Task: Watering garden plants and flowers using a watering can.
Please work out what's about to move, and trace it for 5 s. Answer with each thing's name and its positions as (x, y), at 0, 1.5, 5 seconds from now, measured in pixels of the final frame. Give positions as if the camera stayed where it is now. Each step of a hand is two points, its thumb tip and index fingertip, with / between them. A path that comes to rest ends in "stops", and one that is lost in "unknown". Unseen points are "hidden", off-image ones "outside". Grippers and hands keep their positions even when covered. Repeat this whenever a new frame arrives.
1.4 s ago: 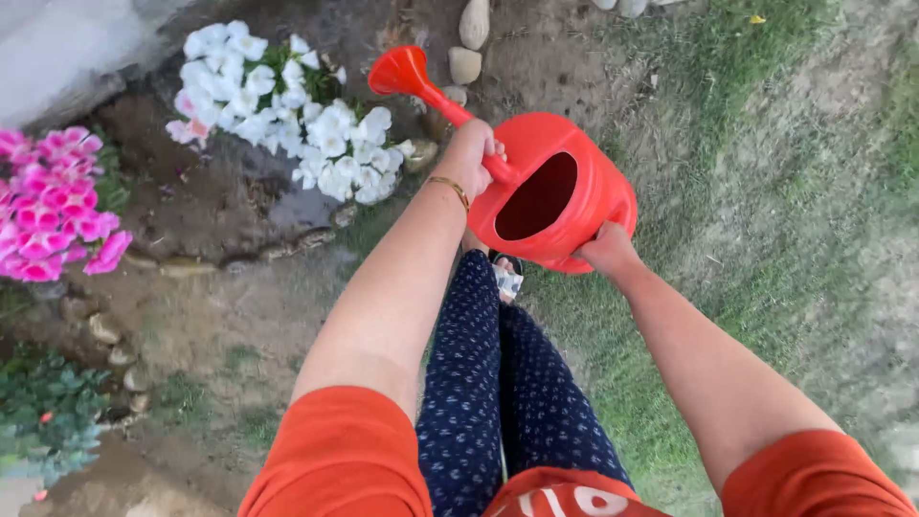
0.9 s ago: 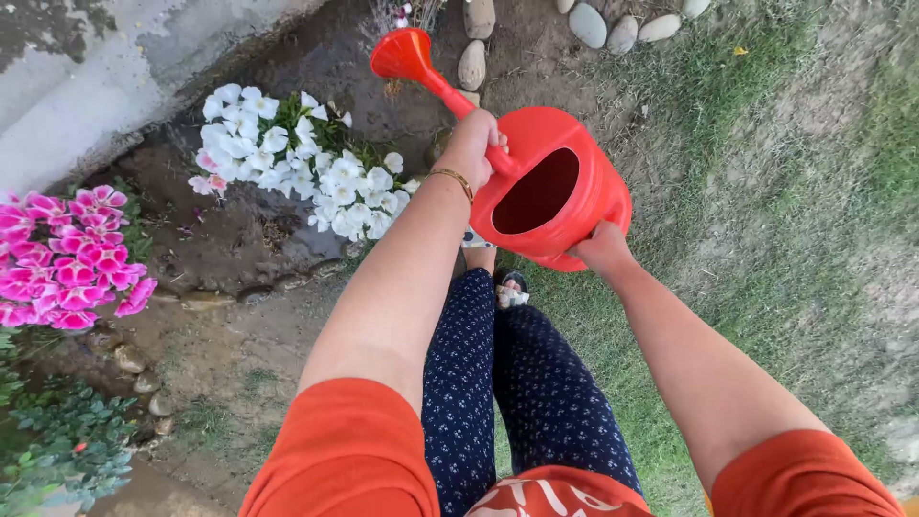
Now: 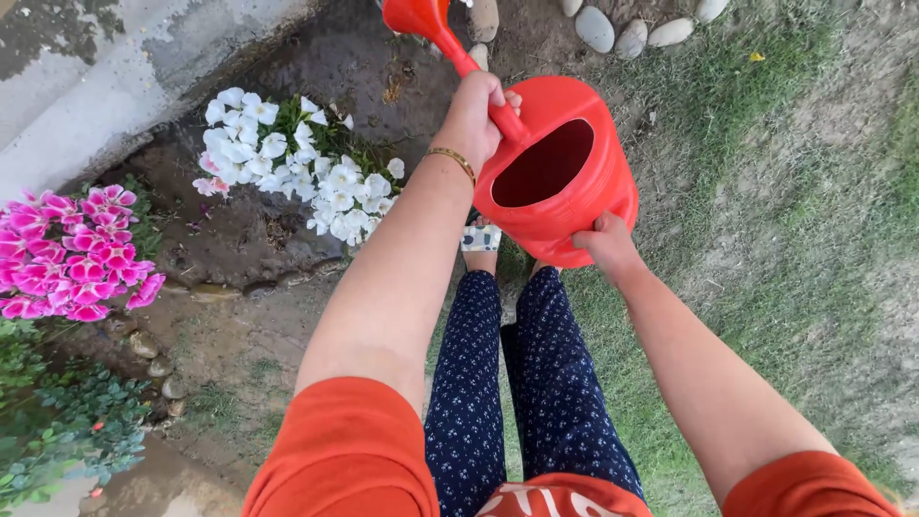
red plastic watering can: (553, 168) (570, 174) (764, 193)
left hand: (496, 96)/(491, 87) (449, 170)/(450, 162) unknown
right hand: (571, 241)/(565, 213) (613, 256)/(602, 229) (763, 280)/(765, 262)

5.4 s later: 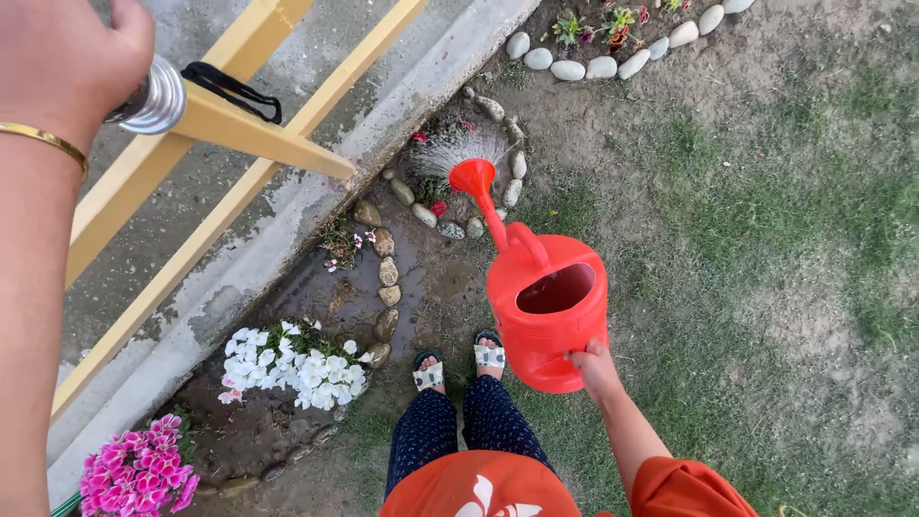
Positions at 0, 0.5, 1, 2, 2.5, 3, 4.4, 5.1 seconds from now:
red plastic watering can: (547, 300) (579, 297) (644, 254) (768, 93) (766, 46) (760, 27) (787, 52) (774, 57)
left hand: (100, 14)/(95, 15) (81, 36)/outside (105, 61)/(76, 29) outside outside outside outside outside
right hand: (574, 362)/(567, 350) (606, 372)/(599, 354) (665, 336)/(663, 309) (812, 170)/(801, 150) (807, 112)/(797, 95) (805, 87)/(795, 72) (828, 110)/(817, 96) (818, 113)/(808, 99)

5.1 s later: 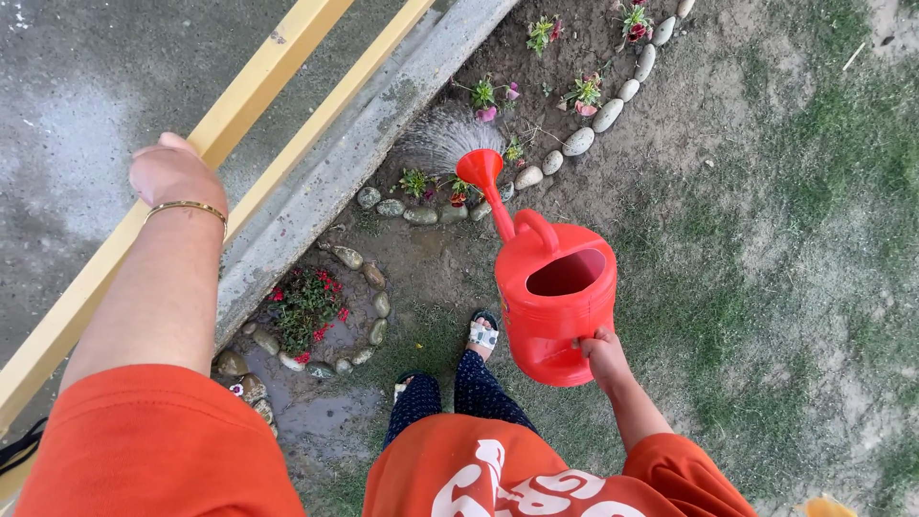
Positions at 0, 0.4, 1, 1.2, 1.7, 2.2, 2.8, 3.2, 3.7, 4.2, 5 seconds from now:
red plastic watering can: (554, 290) (570, 283) (600, 280) (604, 281) (611, 271) (642, 227) (669, 177) (676, 179) (682, 184) (691, 145) (696, 144)
left hand: (199, 202)/(155, 157) (196, 189)/(153, 158) (192, 198)/(151, 165) (189, 197)/(151, 165) (169, 194)/(135, 173) (298, 91)/(264, 87) outside outside outside outside outside
right hand: (584, 352)/(577, 338) (595, 344)/(589, 331) (617, 339)/(613, 322) (625, 340)/(622, 325) (633, 330)/(628, 315) (665, 283)/(661, 270) (693, 231)/(688, 217) (698, 233)/(694, 219) (708, 237)/(703, 224) (718, 199)/(712, 186) (723, 196)/(717, 181)

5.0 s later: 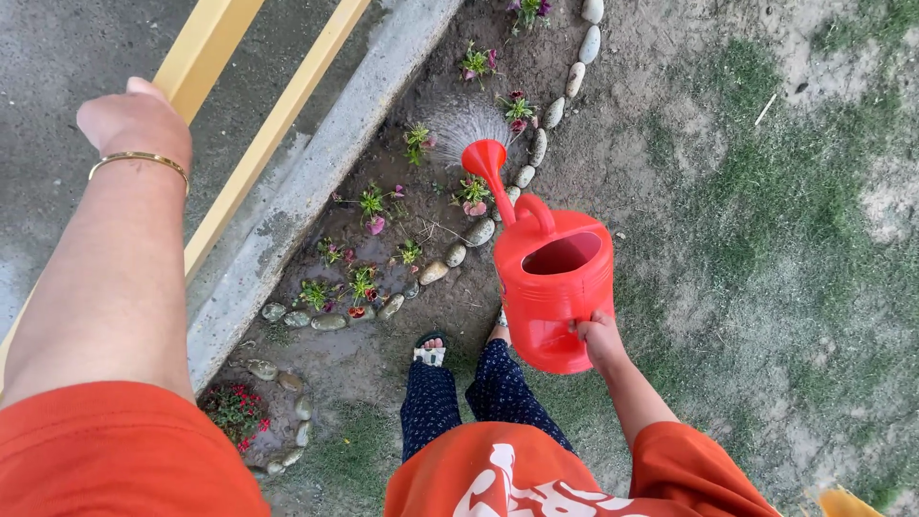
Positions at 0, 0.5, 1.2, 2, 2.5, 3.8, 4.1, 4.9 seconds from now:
red plastic watering can: (553, 279) (568, 256) (575, 243) (603, 176) (613, 134) (639, 88) (636, 98) (617, 155)
left hand: (163, 142)/(125, 97) (164, 141)/(128, 112) (155, 138)/(129, 116) (161, 143)/(136, 137) (149, 157)/(133, 159) (143, 175)/(125, 176) (145, 175)/(126, 176) (158, 141)/(128, 133)
right hand: (580, 335)/(574, 319) (590, 310)/(585, 295) (597, 295)/(592, 278) (618, 225)/(614, 210) (631, 178)/(629, 163) (657, 126)/(656, 106) (656, 135)/(654, 116) (631, 195)/(630, 178)

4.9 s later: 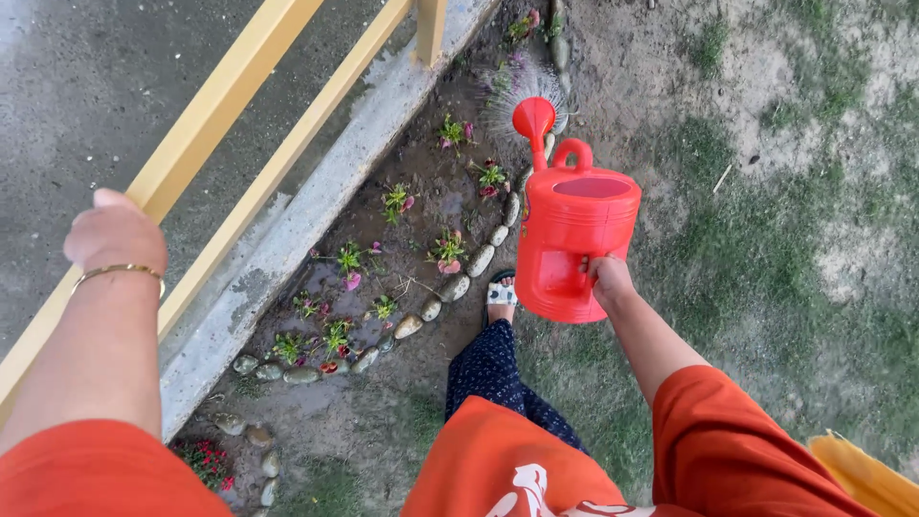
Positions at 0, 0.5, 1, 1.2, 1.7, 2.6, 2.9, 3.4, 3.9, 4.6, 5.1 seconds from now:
red plastic watering can: (576, 231) (534, 294) (530, 284) (526, 285) (489, 316) (507, 346) (492, 357) (494, 356) (478, 363) (484, 354) (481, 354)
left hand: (130, 224)/(102, 218) (141, 227)/(98, 194) (145, 232)/(96, 182) (145, 230)/(97, 178) (148, 237)/(97, 177) (160, 222)/(108, 179) (156, 221)/(108, 166) (159, 218)/(120, 162) (157, 222)/(119, 177) (165, 233)/(122, 189) (154, 225)/(117, 189)
right hand: (590, 269)/(589, 252) (551, 329)/(550, 311) (544, 325)/(541, 310) (541, 323)/(538, 309) (516, 355)/(511, 343) (530, 385)/(526, 378) (517, 395)/(512, 387) (515, 395)/(512, 389) (502, 393)/(499, 391) (502, 388)/(503, 386) (500, 396)/(499, 392)

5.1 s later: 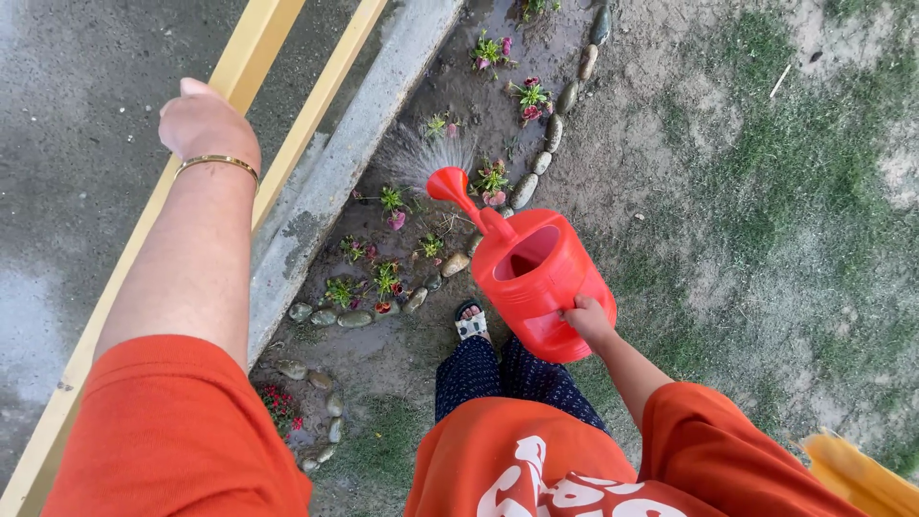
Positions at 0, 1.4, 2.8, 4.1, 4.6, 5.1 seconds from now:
red plastic watering can: (540, 276) (730, 95) outside outside outside outside
left hand: (217, 139)/(176, 100) (303, 210)/(282, 201) outside outside outside outside
right hand: (563, 316)/(561, 312) (775, 163)/(766, 143) outside outside outside outside

